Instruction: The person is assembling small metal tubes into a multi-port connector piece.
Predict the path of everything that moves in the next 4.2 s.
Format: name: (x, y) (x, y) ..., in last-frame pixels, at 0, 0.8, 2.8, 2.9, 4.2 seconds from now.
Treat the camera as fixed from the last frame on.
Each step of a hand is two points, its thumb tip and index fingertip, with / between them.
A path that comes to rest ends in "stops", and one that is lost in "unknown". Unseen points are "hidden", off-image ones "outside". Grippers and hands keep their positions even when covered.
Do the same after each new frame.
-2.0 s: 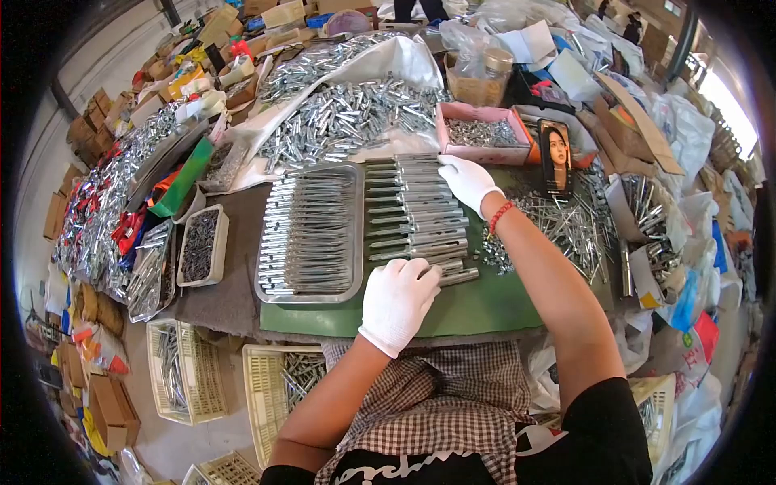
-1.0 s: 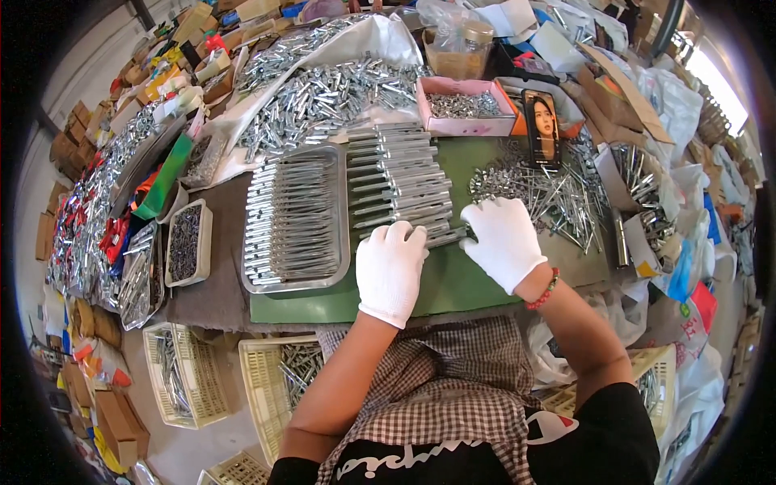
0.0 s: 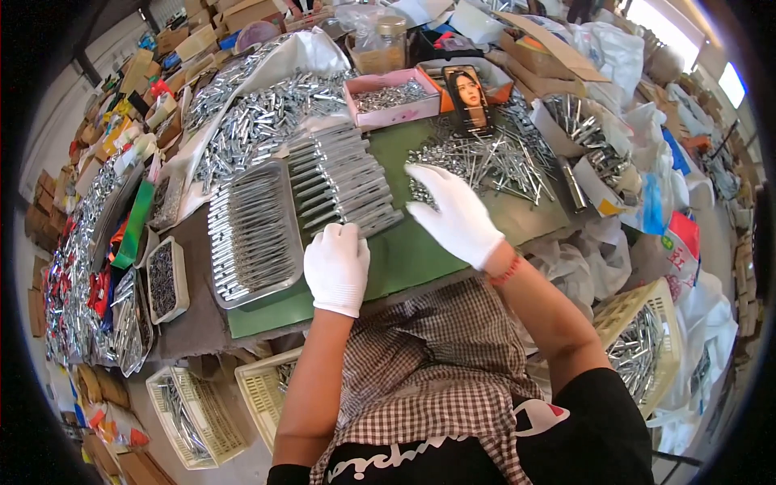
left hand: (360, 240)/(354, 237) (348, 230)/(341, 215) (365, 251)/(367, 238) (364, 253)/(366, 239) (546, 272)/(544, 264)
right hand: (416, 205)/(414, 169) (637, 370)/(642, 374) (660, 335)/(669, 330) (662, 334)/(671, 331) (526, 318)/(527, 259)

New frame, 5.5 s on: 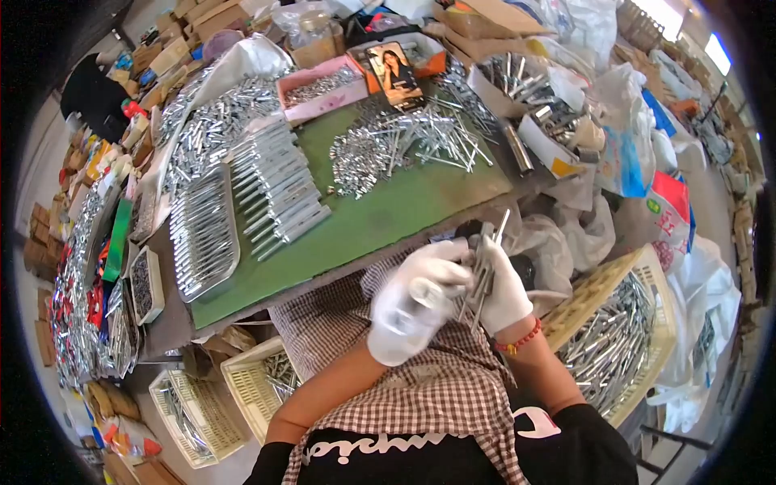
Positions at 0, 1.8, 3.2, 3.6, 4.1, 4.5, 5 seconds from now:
bunch of silver metal tubes: (470, 285) (433, 312) (451, 321) (453, 321) (452, 326) (446, 324) (444, 325)
single silver metal tube: hidden hidden hidden (585, 294) (439, 245) (466, 235) hidden
left hand: (449, 297)/(456, 274) (431, 294)/(444, 275) (458, 309)/(467, 300) (452, 301)/(468, 289) (456, 320)/(470, 300) (449, 316)/(464, 291) (442, 307)/(462, 296)
right hand: (489, 239)/(479, 246) (512, 300)/(519, 281) (642, 374)/(645, 377) (600, 324)/(599, 308) (450, 271)/(452, 257) (459, 256)/(460, 249) (467, 309)/(456, 301)

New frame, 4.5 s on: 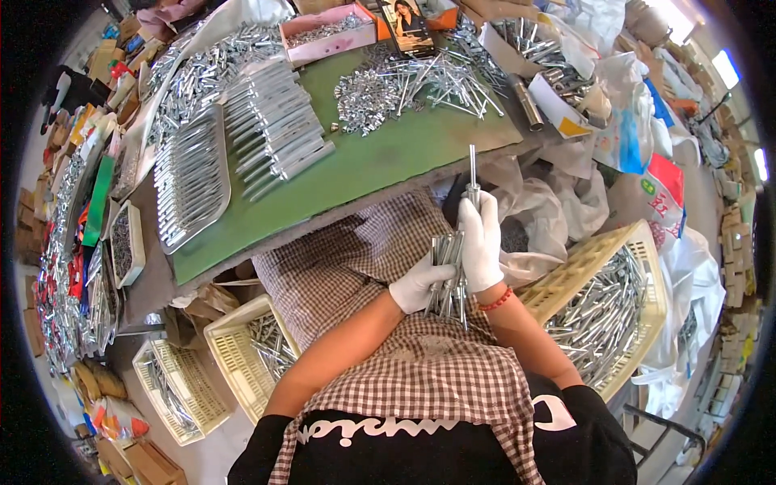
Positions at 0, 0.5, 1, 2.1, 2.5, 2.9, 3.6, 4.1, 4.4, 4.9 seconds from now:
bunch of silver metal tubes: (449, 276) (447, 276) (444, 279) (369, 127) (371, 127) (220, 219) (207, 297) (221, 287) (228, 261) (250, 236)
left hand: (453, 267)/(467, 243) (445, 258)/(463, 249) (447, 262)/(462, 247) (404, 171)/(343, 116) (400, 162)/(365, 133) (257, 224)/(242, 214) (244, 291)/(233, 287) (258, 272)/(245, 277) (249, 246)/(223, 248) (216, 230)/(239, 227)
right hand: (466, 203)/(466, 197) (473, 259)/(463, 249) (609, 279)/(607, 269) (353, 121)/(354, 100) (396, 130)/(407, 59) (579, 48)/(590, 45) (418, 170)/(396, 161) (546, 50)/(537, 23) (314, 141)/(307, 127) (304, 119)/(305, 109)

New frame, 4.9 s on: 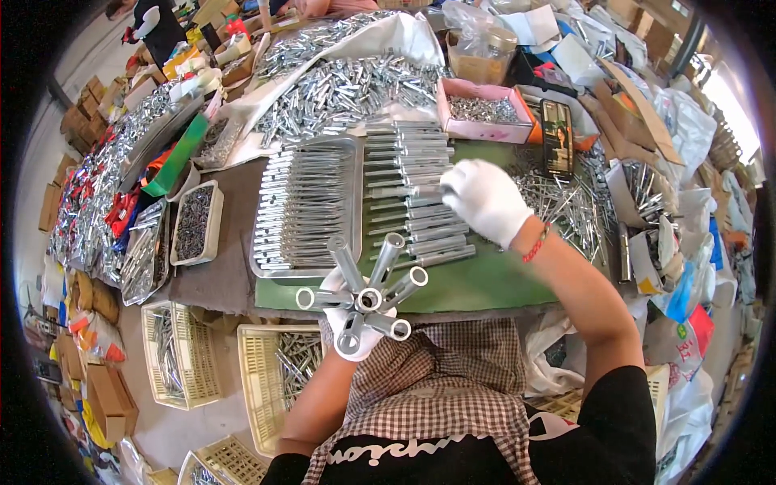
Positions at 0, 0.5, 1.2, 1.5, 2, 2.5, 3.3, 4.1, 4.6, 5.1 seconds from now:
bunch of silver metal tubes: (364, 297) (379, 302) (326, 299) (324, 297) (350, 301) (342, 297) (357, 299) (360, 294) stops
thin metal rod with thick end: hidden hidden hidden (279, 189) (381, 167) (355, 217) hidden hidden hidden hidden
thin metal rod with thick end: hidden hidden hidden hidden hidden hidden hidden (301, 142) (315, 227) hidden
left hand: (330, 277)/(353, 283) (336, 280)/(367, 283) (312, 284)/(331, 282) (312, 279)/(340, 278) (311, 278)/(333, 271) (304, 280)/(329, 285) (316, 280)/(341, 269) (323, 271)/(345, 266) (334, 286)/(353, 261) (325, 271)/(352, 264)
right hand: (448, 201)/(451, 191) (430, 143)/(426, 133) (282, 188)/(284, 188) (267, 187)/(279, 168) (385, 169)/(373, 87) (362, 234)/(333, 173) (309, 159)/(310, 155) (297, 141)/(291, 113) (324, 242)/(296, 211) (316, 257)/(289, 237)

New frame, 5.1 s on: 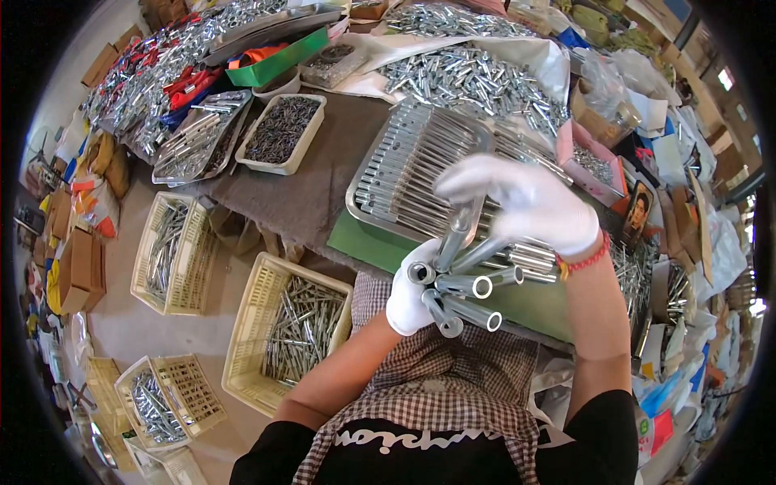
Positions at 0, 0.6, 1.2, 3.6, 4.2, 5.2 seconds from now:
bunch of silver metal tubes: (458, 281) (449, 272) (432, 263) (442, 259) (441, 258) (410, 257)
thin metal rod with thick end: hidden (415, 124) (580, 199) hidden hidden hidden
thin metal rod with thick end: hidden hidden hidden (508, 219) (489, 233) hidden
left hand: (430, 241)/(454, 245) (419, 235)/(438, 253) (422, 258)/(421, 242) (465, 276)/(445, 229) (470, 276)/(441, 225) (410, 248)/(409, 242)
right hand: (486, 230)/(448, 195) (410, 134)/(414, 124) (591, 192)/(589, 145) (513, 234)/(513, 158) (487, 245)/(481, 202) (416, 115)/(416, 117)

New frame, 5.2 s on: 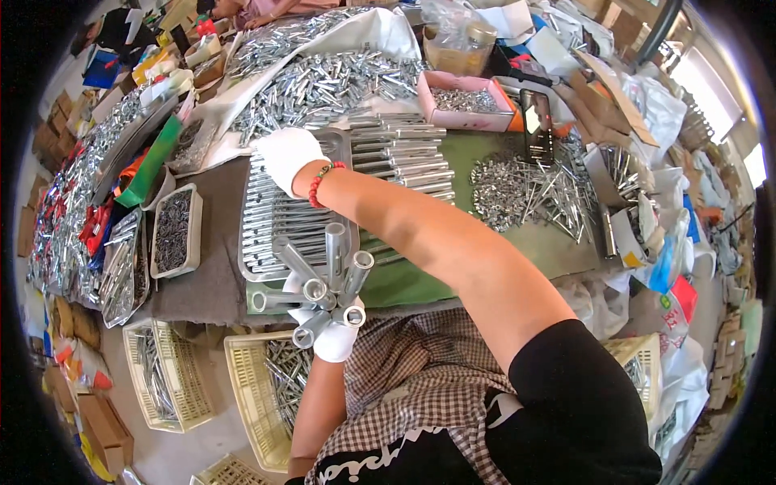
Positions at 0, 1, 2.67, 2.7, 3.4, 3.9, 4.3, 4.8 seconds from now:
bunch of silver metal tubes: (321, 289) (355, 281) (368, 294) (369, 294) (352, 275) (347, 268) (329, 268) (334, 264)
thin metal rod with thick end: hidden hidden hidden hidden hidden (283, 128) (289, 248) (303, 233)
left hand: (315, 281)/(314, 276) (375, 280)/(334, 247) (379, 291)/(332, 263) (375, 291)/(335, 262) (368, 289)/(318, 258) (375, 289)/(319, 255) (368, 280)/(311, 249) (367, 279)/(312, 250)
right hand: (269, 157)/(271, 158) (273, 265)/(230, 245) (305, 288)/(289, 267) (307, 286)/(288, 266) (270, 162)/(273, 149) (269, 135)/(266, 113) (313, 262)/(246, 213) (332, 249)/(265, 168)

